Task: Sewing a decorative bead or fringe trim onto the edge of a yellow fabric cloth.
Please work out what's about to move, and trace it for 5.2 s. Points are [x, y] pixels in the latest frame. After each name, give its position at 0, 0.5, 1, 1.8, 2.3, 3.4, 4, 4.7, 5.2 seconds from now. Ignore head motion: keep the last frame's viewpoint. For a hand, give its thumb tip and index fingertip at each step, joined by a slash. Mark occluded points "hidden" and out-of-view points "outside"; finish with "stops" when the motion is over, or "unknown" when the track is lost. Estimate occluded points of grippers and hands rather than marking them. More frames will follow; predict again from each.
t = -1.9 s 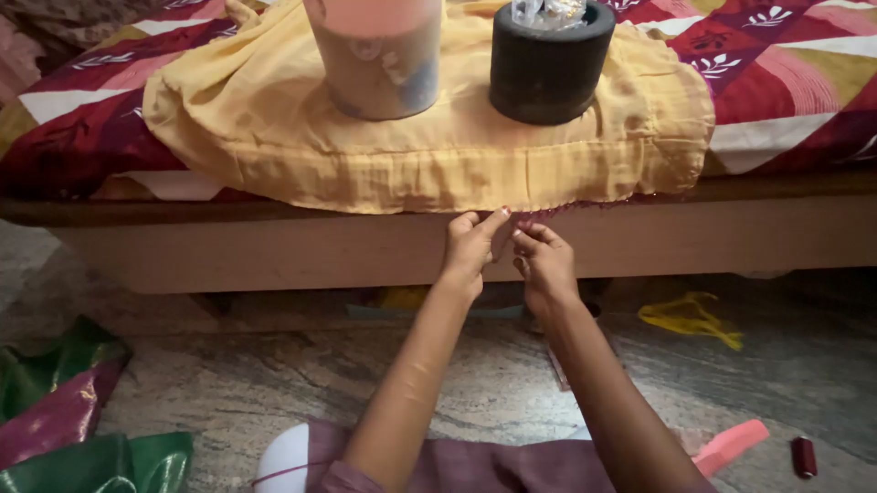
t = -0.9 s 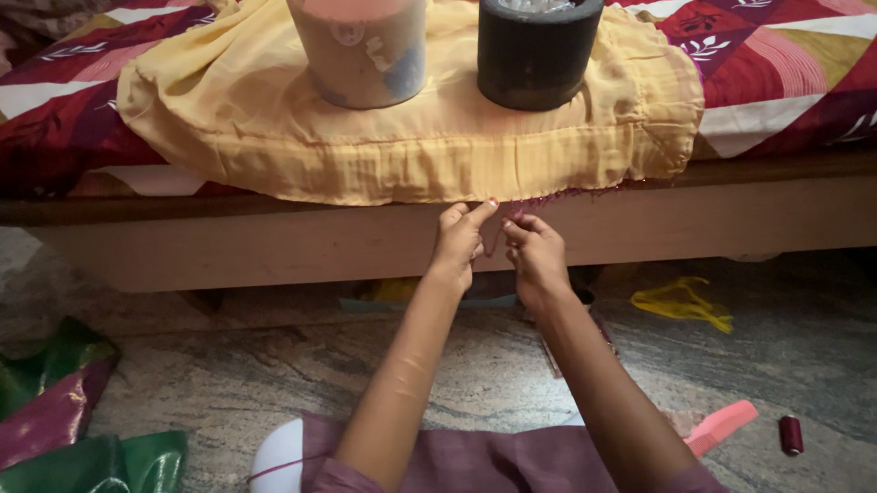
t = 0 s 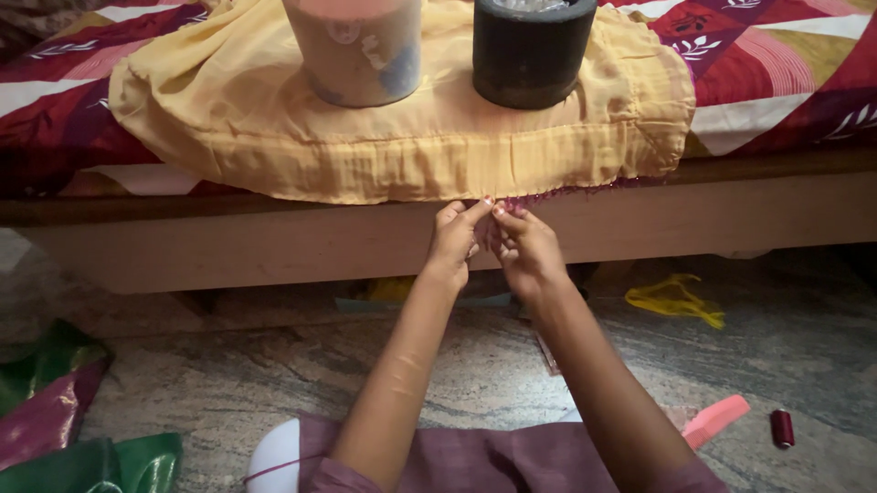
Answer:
maroon thread with needle: [486, 236] [491, 244] [496, 252] [563, 284] [604, 325] [538, 263] [498, 225] [492, 230] [492, 210]
left hand: [488, 199]/[487, 207] [486, 199]/[486, 203] [486, 263]/[495, 260] [490, 222]/[499, 222] [493, 210]/[498, 208] [486, 224]/[488, 224] [482, 235]/[477, 237] [480, 238]/[476, 237] [483, 238]/[483, 233]
right hand: [500, 211]/[507, 207] [500, 187]/[503, 182] [515, 292]/[513, 294] [685, 390]/[687, 394] [741, 472]/[746, 483] [624, 327]/[617, 308] [509, 216]/[509, 210] [498, 221]/[498, 214] [495, 252]/[495, 241]

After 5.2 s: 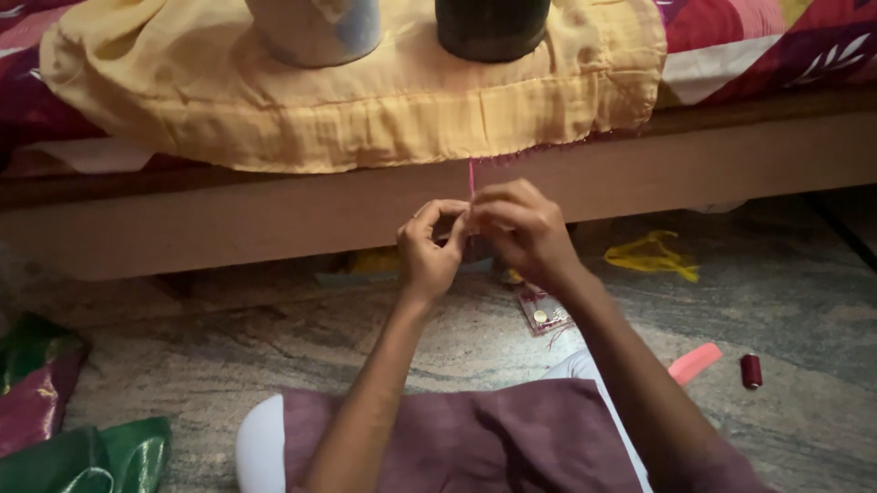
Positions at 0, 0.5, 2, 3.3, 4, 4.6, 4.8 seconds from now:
maroon thread with needle: [471, 185] [531, 270] [483, 211] [584, 369] [554, 347] [513, 331] [497, 335]
left hand: [464, 215]/[464, 210] [479, 220]/[478, 218] [470, 205]/[470, 208] [490, 183]/[490, 177] [484, 168]/[492, 171] [472, 194]/[467, 196] [465, 193]/[460, 200]
right hand: [477, 228]/[477, 216] [688, 439]/[687, 433] [508, 233]/[500, 220] [501, 175]/[498, 180] [507, 169]/[501, 166] [501, 194]/[499, 192] [503, 189]/[497, 190]

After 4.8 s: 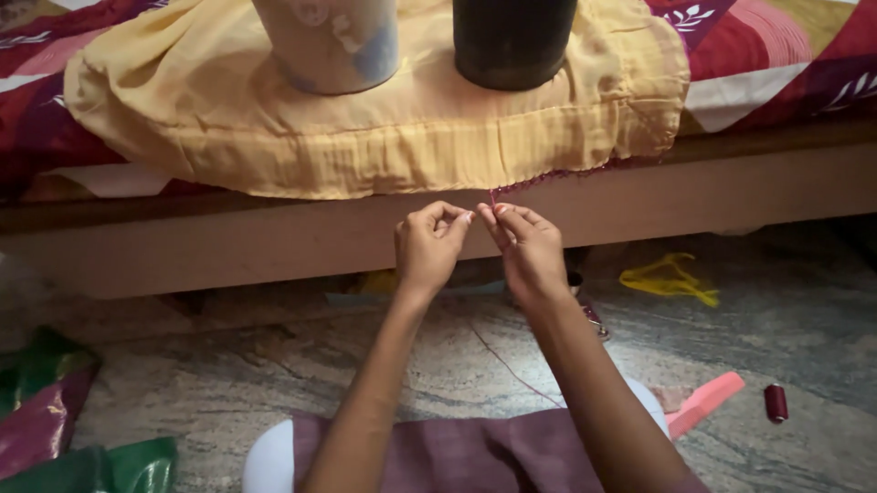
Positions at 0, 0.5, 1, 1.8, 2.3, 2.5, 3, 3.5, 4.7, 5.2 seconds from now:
maroon thread with needle: [496, 356] [527, 361] [513, 368] [554, 374] [565, 378] [565, 379] [518, 367] [529, 364] [563, 383] [568, 373]
left hand: [467, 212]/[462, 219] [463, 215]/[462, 224] [488, 168]/[492, 199] [496, 198]/[496, 190] [490, 193]/[489, 190] [489, 198]/[489, 195] [470, 218]/[465, 221] [478, 220]/[474, 224] [485, 196]/[483, 198] [485, 201]/[489, 202]
right hand: [504, 208]/[499, 209] [500, 205]/[493, 209] [499, 216]/[497, 207] [512, 189]/[514, 186] [496, 200]/[504, 186] [499, 201]/[503, 191] [509, 210]/[506, 213] [504, 200]/[500, 204] unknown

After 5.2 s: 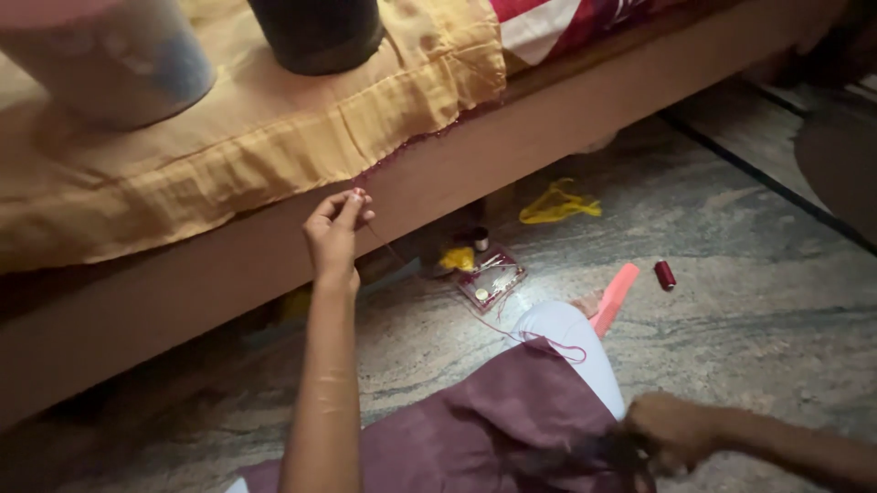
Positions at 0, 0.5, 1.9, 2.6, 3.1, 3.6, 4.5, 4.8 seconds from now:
maroon thread with needle: [486, 323] [476, 326] [479, 338] [488, 336] [487, 361] [505, 353] [419, 388] [411, 393]
black-handled scissors: [589, 455] [483, 215] [458, 211] [468, 237] hidden hidden [509, 468] [509, 468]
left hand: [355, 194]/[361, 193] [349, 199]/[355, 198] [354, 208]/[357, 208] [335, 222]/[336, 224] [340, 213]/[341, 221] [342, 225]/[342, 226] [310, 377]/[305, 379] [325, 407]/[318, 406]
right hand: [653, 461]/[633, 453] [512, 265]/[535, 241] [495, 254]/[521, 231] [509, 286]/[525, 262] unknown

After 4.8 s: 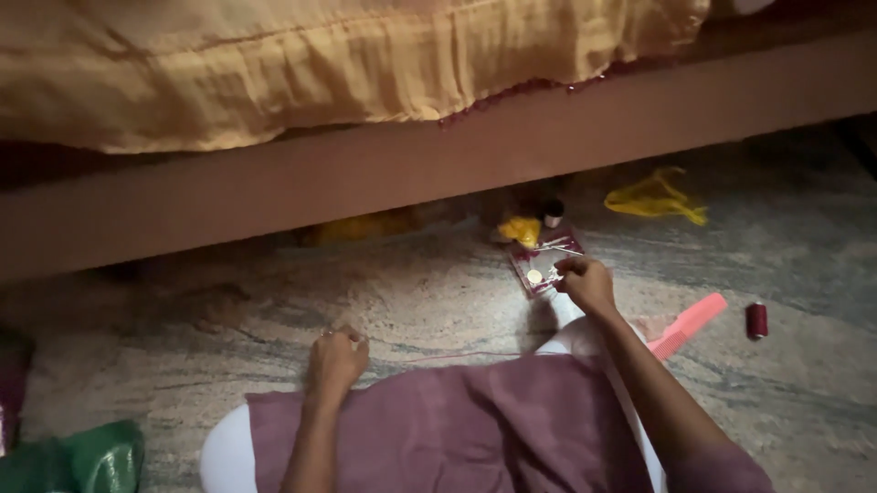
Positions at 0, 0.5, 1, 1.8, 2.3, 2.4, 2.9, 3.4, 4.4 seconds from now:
maroon thread with needle: [452, 356] [452, 356] [456, 350] [443, 346] [430, 349] [432, 351] [439, 365] [438, 370] [437, 373]
left hand: [362, 339]/[355, 335] [375, 335]/[366, 327] [395, 315]/[392, 312] [425, 302]/[423, 298] [443, 286]/[446, 279] [442, 290]/[443, 281] [426, 284]/[430, 268] stops
right hand: [565, 271]/[556, 265] [536, 257]/[542, 259] [542, 261]/[545, 259] [524, 250]/[528, 247] [451, 296]/[452, 286] [453, 299]/[452, 288] [475, 302]/[472, 294] [451, 310]/[456, 312] [452, 311]/[458, 313]

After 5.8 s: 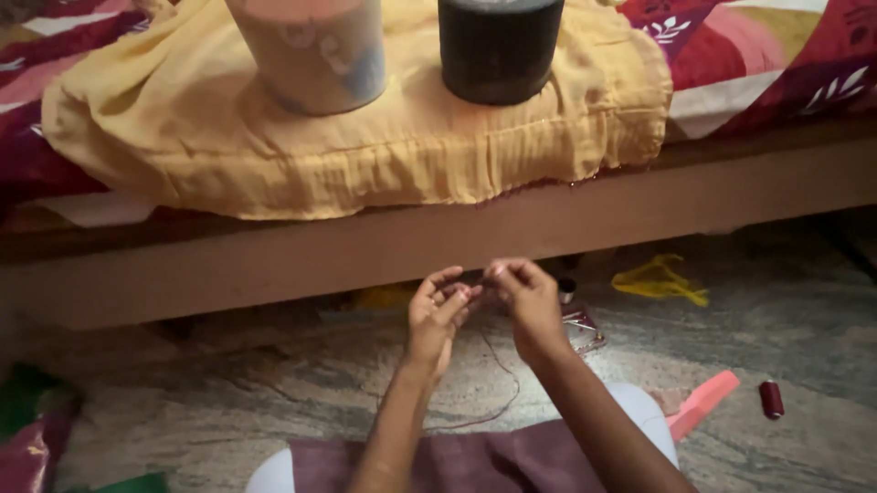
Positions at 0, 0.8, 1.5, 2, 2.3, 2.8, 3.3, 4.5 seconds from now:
maroon thread with needle: [513, 383] [484, 360] [474, 365] [474, 365] [476, 362] [476, 364] [474, 364] [499, 350]
left hand: [464, 291]/[458, 269] [468, 209]/[468, 217] [467, 206]/[465, 218] [467, 206]/[466, 215] [465, 205]/[465, 214] [465, 205]/[465, 214] [466, 206]/[467, 213] [474, 236]/[482, 233]
right hand: [499, 269]/[493, 267] [485, 227]/[487, 222] [480, 223]/[483, 219] [481, 222]/[486, 220] [482, 225]/[484, 219] [480, 224]/[484, 220] [483, 217]/[492, 212] [512, 226]/[512, 226]

